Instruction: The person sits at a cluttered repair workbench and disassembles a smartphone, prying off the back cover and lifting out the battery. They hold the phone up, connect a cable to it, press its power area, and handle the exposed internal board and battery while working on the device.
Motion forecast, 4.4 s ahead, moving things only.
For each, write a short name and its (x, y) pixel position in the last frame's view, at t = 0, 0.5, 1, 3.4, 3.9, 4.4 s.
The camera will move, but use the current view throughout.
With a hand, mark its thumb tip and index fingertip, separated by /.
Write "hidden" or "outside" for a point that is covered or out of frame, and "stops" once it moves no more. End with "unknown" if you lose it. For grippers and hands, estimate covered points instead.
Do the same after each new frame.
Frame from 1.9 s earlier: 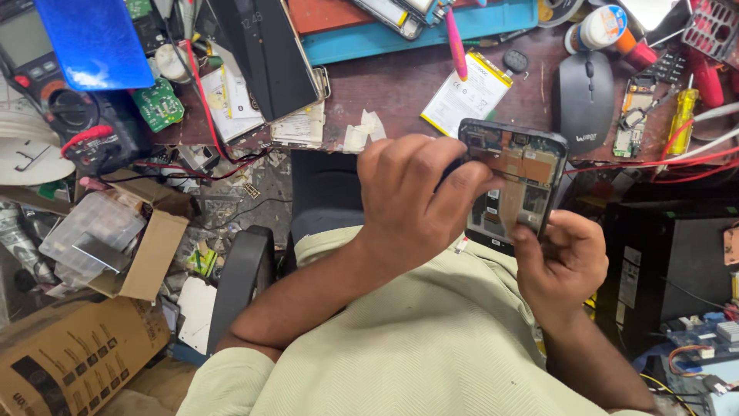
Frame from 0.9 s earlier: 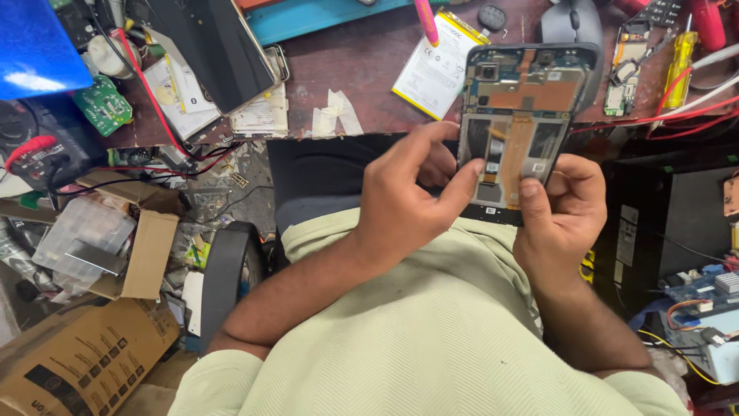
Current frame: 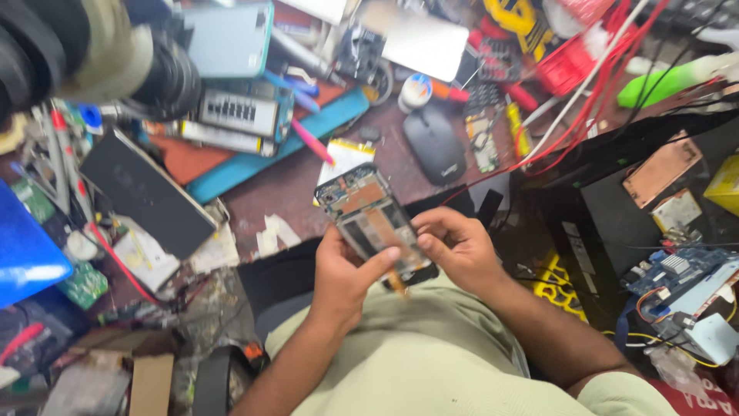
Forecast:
opened smartphone with exposed internals: (374, 224) (336, 216) (326, 218) (357, 214) (355, 217) (329, 210)
left hand: (389, 249)/(373, 219) (335, 219)/(328, 192) (325, 220)/(319, 195) (358, 216)/(352, 189) (356, 218)/(350, 190) (331, 209)/(325, 186)
right hand: (421, 232)/(416, 221) outside outside unknown

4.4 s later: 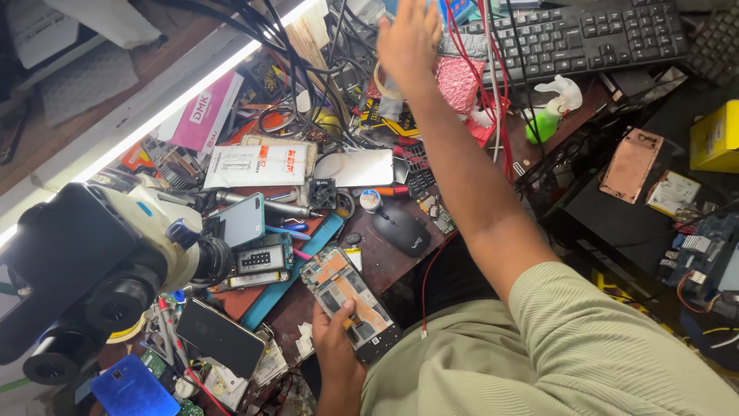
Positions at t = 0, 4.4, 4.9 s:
opened smartphone with exposed internals: (350, 304) (368, 276) (354, 265)
left hand: (350, 303)/(342, 286) (373, 281)/(366, 278) (352, 266)/(346, 256)

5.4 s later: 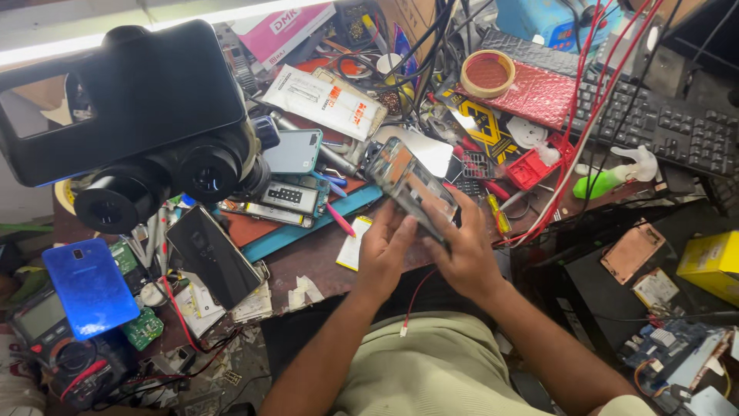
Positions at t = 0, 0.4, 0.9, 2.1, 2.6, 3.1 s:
opened smartphone with exposed internals: (413, 194) (543, 35) hidden hidden hidden hidden
left hand: (407, 221)/(407, 198) (378, 255)/(359, 231) (384, 258)/(356, 230) (384, 263)/(356, 235) (386, 260)/(357, 229) (386, 247)/(356, 221)
right hand: (431, 239)/(432, 204) (519, 75)/(539, 49) outside outside (494, 114)/(513, 88) (450, 261)/(461, 233)

